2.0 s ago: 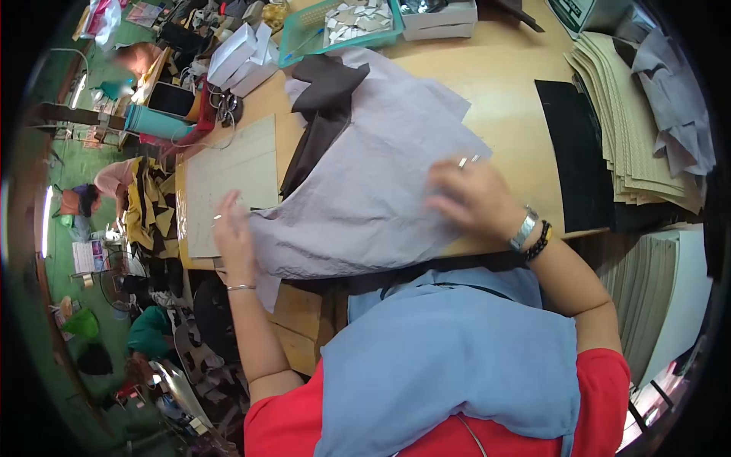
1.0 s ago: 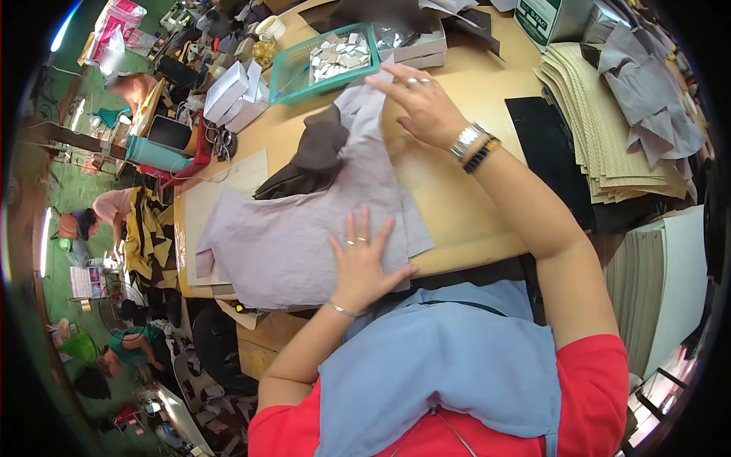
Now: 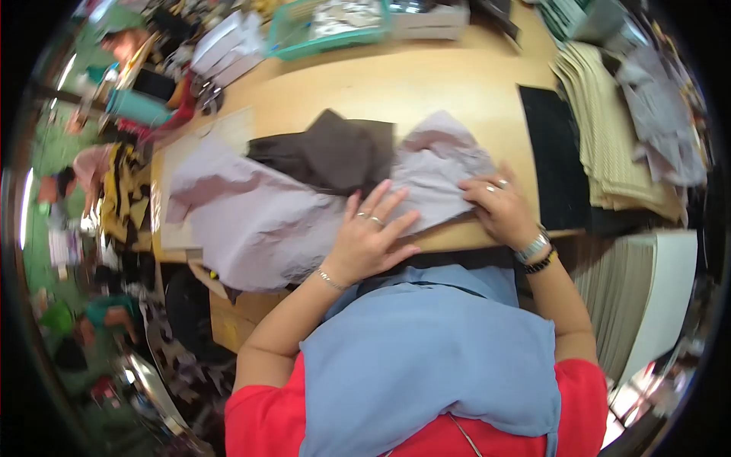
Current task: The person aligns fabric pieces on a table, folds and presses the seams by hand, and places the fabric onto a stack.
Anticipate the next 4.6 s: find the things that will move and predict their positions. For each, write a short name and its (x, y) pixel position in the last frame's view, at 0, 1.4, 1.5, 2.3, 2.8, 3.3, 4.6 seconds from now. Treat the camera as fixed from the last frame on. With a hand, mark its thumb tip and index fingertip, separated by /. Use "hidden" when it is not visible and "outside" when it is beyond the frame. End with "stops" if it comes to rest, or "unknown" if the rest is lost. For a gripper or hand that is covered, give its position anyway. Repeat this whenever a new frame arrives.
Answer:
lavender and dark brown sewn fabric piece: (314, 200) (344, 223) (343, 221) (268, 191) (277, 158) (304, 168) (301, 168)
left hand: (413, 249)/(411, 217) (311, 197)/(313, 169) (295, 186)/(295, 157) (194, 181)/(202, 170) (371, 120)/(362, 98) (389, 162)/(383, 147) (422, 108)/(408, 91)
right hand: (481, 198)/(473, 192) (378, 142)/(365, 113) (379, 121)/(377, 105) (370, 90)/(375, 82) (438, 118)/(441, 103) (466, 157)/(467, 144) (428, 149)/(430, 140)

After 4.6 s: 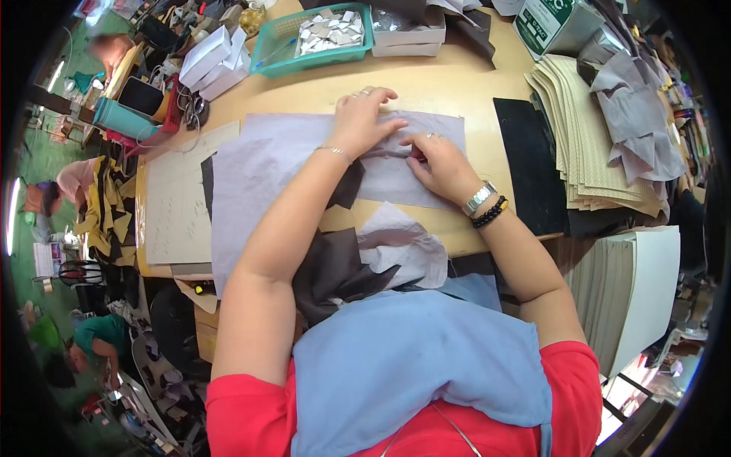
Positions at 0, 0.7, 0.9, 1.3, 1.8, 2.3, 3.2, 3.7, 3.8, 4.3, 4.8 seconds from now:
lavender and dark brown sewn fabric piece: (286, 183) (273, 186) (273, 192) (288, 187) (323, 209) (325, 209) (330, 225) (290, 196) (284, 193) (283, 190) (289, 191)
left hand: (402, 123)/(388, 107) (375, 140)/(361, 124) (367, 148)/(357, 129) (411, 173)/(409, 166) (402, 175)/(403, 170) (392, 176)/(394, 167) (389, 174)/(387, 163) (384, 162)/(378, 155) (384, 157)/(377, 150) (383, 161)/(378, 153) (385, 171)/(384, 167)
right hand: (408, 163)/(410, 154) (385, 163)/(388, 160) (398, 182)/(397, 176) (446, 188)/(443, 179) (426, 191)/(420, 182) (423, 193)/(405, 177) (411, 186)/(405, 179) (400, 172)/(401, 168) (396, 166)/(399, 163) (395, 171)/(398, 168) (419, 172)/(419, 162)

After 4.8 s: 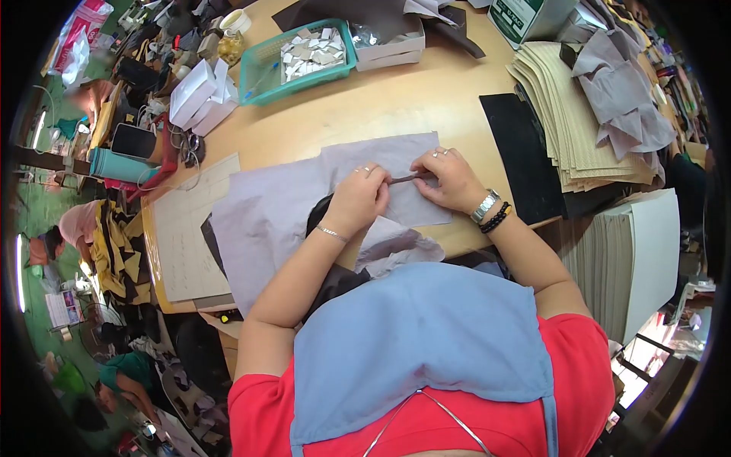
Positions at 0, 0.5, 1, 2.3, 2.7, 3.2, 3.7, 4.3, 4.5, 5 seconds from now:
lavender and dark brown sewn fabric piece: (299, 217) (300, 216) (299, 219) (338, 209) (343, 211) (346, 219) (311, 210) (307, 211) (310, 211) (331, 205)
left hand: (386, 185)/(385, 182) (388, 185)/(383, 183) (386, 190)/(381, 188) (392, 155)/(389, 154) (394, 163)/(395, 159) (392, 163)/(394, 154) (398, 179)/(400, 164) (401, 188)/(400, 178) (398, 180)/(395, 176) (432, 168)/(429, 161)
right hand: (418, 182)/(417, 172) (416, 178)/(415, 173) (390, 183)/(396, 178) (421, 143)/(422, 136) (432, 176)/(435, 172) (401, 170)/(409, 166) (407, 178)/(420, 177) (409, 184)/(420, 178) (418, 185)/(426, 177) (450, 169)/(452, 146)

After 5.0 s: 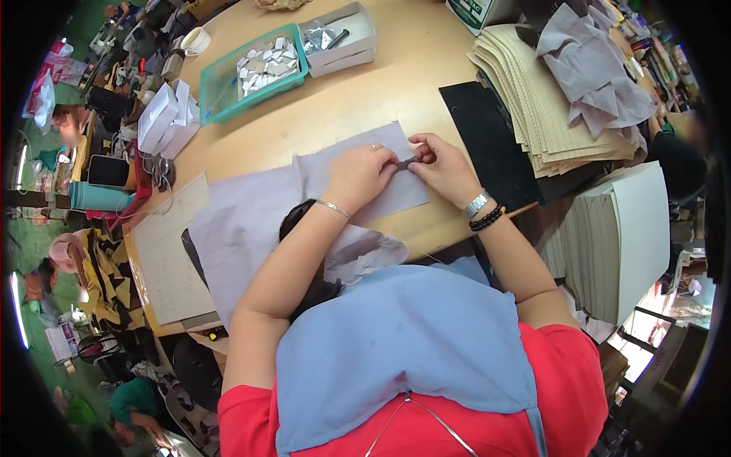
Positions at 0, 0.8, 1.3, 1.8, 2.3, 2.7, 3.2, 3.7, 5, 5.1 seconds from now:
lavender and dark brown sewn fabric piece: (295, 217) (306, 223) (291, 224) (336, 230) (342, 211) (347, 212) (348, 213) (350, 211) (357, 193) (357, 193)
left hand: (392, 168)/(389, 161) (339, 160)/(322, 141) (289, 198)/(261, 191) (315, 175)/(311, 169) (347, 144)/(347, 145) (349, 146)/(351, 149) (349, 143)/(347, 145) stops
right hand: (412, 167)/(413, 143) (428, 161)/(428, 157) (357, 169)/(361, 149) (370, 172)/(371, 141) (351, 141)/(356, 135) (354, 143)/(359, 135) (355, 147)/(359, 134) (361, 144)/(364, 134) (355, 147)/(362, 143) (355, 147)/(362, 141)

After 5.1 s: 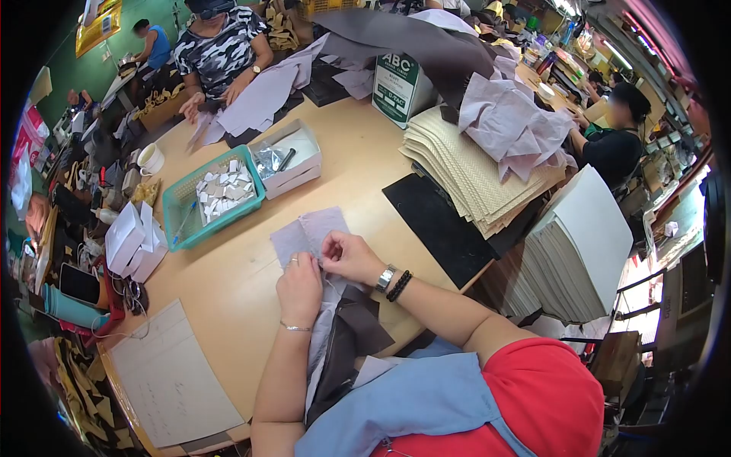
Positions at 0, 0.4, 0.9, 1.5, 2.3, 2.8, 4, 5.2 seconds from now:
lavender and dark brown sewn fabric piece: (331, 303) (331, 303) (329, 319) stops

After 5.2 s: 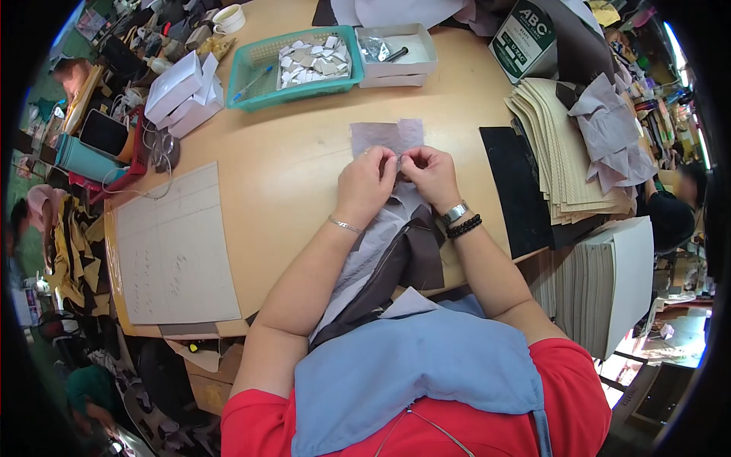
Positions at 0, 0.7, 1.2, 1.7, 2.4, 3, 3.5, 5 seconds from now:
lavender and dark brown sewn fabric piece: (383, 240) (383, 240) (382, 236) (384, 239) (385, 230) (389, 224) (394, 212) (398, 215)
left hand: (394, 158)/(388, 158) (390, 156)/(391, 158) (392, 157)/(392, 157) (392, 157)/(388, 156) (392, 138)/(385, 122) (387, 136)/(387, 136) (393, 134)/(391, 128) (401, 141)/(402, 139)
right hand: (400, 158)/(399, 158) (399, 157)/(398, 160) (400, 149)/(401, 140) (402, 154)/(400, 142) (411, 135)/(407, 130) (411, 128)/(412, 118) (407, 136)/(408, 125) (415, 139)/(423, 130)

